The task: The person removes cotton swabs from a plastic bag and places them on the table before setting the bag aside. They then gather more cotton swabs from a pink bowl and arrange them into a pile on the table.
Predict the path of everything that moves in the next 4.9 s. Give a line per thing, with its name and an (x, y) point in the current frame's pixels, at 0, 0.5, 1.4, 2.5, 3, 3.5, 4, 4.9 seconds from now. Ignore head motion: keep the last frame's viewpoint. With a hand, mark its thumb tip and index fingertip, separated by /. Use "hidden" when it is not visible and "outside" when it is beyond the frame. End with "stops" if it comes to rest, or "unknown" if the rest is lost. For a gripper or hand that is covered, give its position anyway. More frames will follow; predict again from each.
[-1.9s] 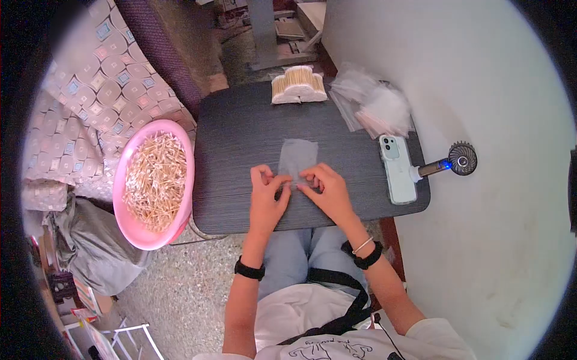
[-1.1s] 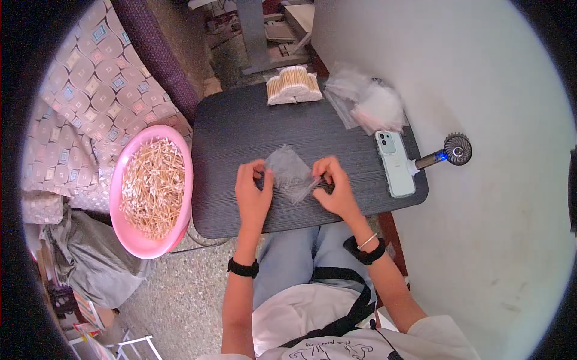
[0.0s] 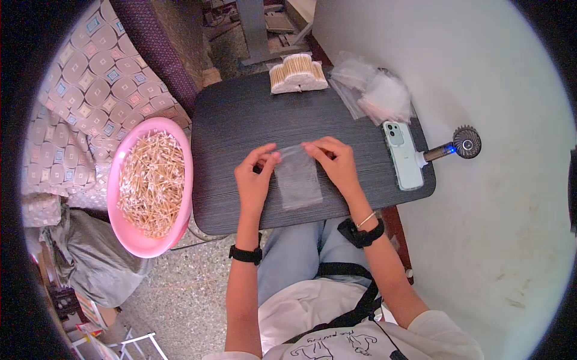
small clear plastic bag: (298, 177) (301, 177) (294, 178) (307, 143) (305, 148) (264, 167) (278, 154) (288, 147)
left hand: (276, 156)/(275, 148) (275, 155)/(274, 161) (273, 153)/(273, 152) (242, 149)/(250, 150) (165, 203)/(149, 176) (170, 201)/(146, 166) (178, 191)/(151, 170) (159, 191)/(144, 176)
right hand: (308, 151)/(308, 145) (311, 147)/(308, 143) (307, 153)/(302, 150) (320, 144)/(323, 129) (317, 147)/(316, 142) (295, 170)/(291, 147) (293, 177)/(287, 161) (296, 170)/(293, 162)

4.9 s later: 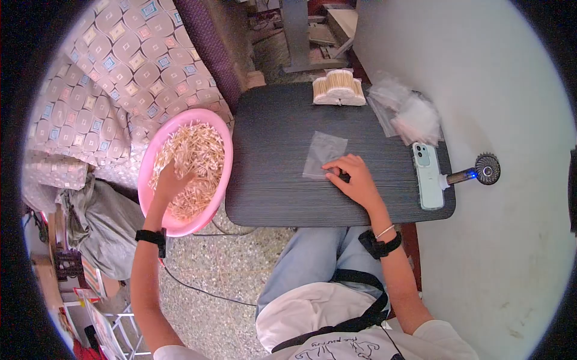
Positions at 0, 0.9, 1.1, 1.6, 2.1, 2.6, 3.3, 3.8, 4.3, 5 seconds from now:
small clear plastic bag: (325, 155) (330, 150) (330, 150) (330, 150) (338, 145) (360, 146) (362, 146) (366, 144) (374, 142) (373, 139)
large handful of cotton swabs: hidden hidden hidden hidden (173, 165) (169, 160) (157, 144) (236, 92) (312, 113) (306, 133)
left hand: (195, 177)/(181, 160) (202, 203)/(188, 171) (192, 190)/(176, 162) (195, 195)/(180, 164) (180, 176)/(165, 152) (178, 171)/(168, 152) (169, 156)/(158, 137) (246, 110)/(235, 80) (318, 127)/(315, 101) (292, 156)/(301, 119)
right hand: (329, 177)/(327, 169) (335, 171)/(333, 165) (336, 171)/(333, 165) (335, 170)/(333, 165) (341, 164)/(339, 157) (365, 165)/(364, 158) (365, 165)/(364, 158) (369, 164)/(368, 158) (375, 162)/(374, 156) (376, 160)/(376, 149)

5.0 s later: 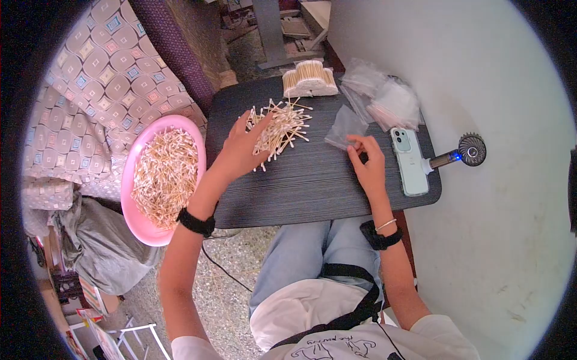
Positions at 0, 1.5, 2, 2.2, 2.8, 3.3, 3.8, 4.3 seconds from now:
small clear plastic bag: (346, 128) (336, 139) (327, 129) (326, 129) (327, 128) (337, 133) (331, 129) (334, 127)
left hand: (264, 154)/(269, 115) (326, 160)/(325, 154) (324, 154)/(324, 148) (324, 153)/(325, 147) (324, 155)/(326, 146) (324, 151)/(320, 147) (318, 156)/(316, 151) (325, 156)/(323, 152)
right hand: (351, 149)/(351, 138) (339, 162)/(339, 148) (340, 158)/(342, 150) (337, 156)/(339, 148) (341, 149)/(344, 146) (340, 157)/(343, 148) (343, 154)/(350, 153) (345, 152)/(352, 151)

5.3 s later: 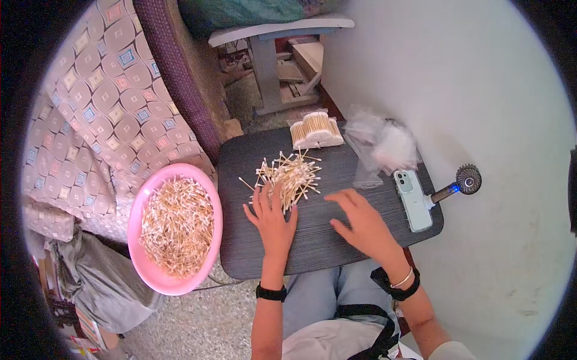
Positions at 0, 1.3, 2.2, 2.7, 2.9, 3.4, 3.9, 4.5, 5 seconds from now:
small bunch of cotton swabs: hidden hidden hidden hidden hidden hidden (311, 213) (323, 225) (329, 225)
left hand: (290, 207)/(280, 185) (285, 202)/(275, 175) (292, 210)/(296, 198) (288, 207)/(293, 192) (286, 207)/(291, 194) (283, 207)/(285, 194) (282, 205)/(280, 192) (319, 221)/(308, 200) (331, 238)/(323, 209)
right hand: (338, 219)/(333, 199) (336, 189)/(328, 179) (311, 213)/(309, 193) (300, 209)/(302, 187) (297, 205)/(301, 183) (293, 206)/(299, 186) (314, 214)/(312, 204) (333, 225)/(328, 208) (335, 226)/(330, 210)

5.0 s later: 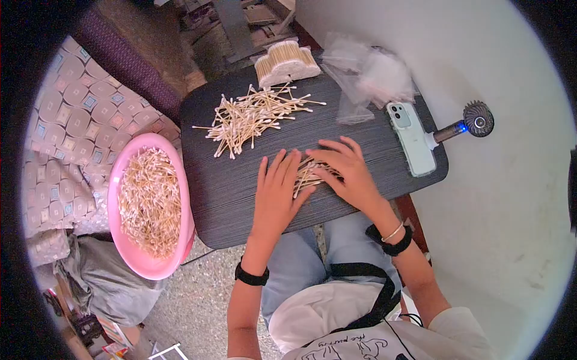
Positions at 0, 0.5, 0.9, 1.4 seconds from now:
small bunch of cotton swabs: (310, 174) (318, 166) (323, 163) (301, 170)
left hand: (314, 189)/(299, 154) (301, 179)/(307, 163) stops
right hand: (317, 175)/(309, 155) (340, 173)/(335, 161) (367, 162)/(366, 155) (311, 163)/(307, 155)

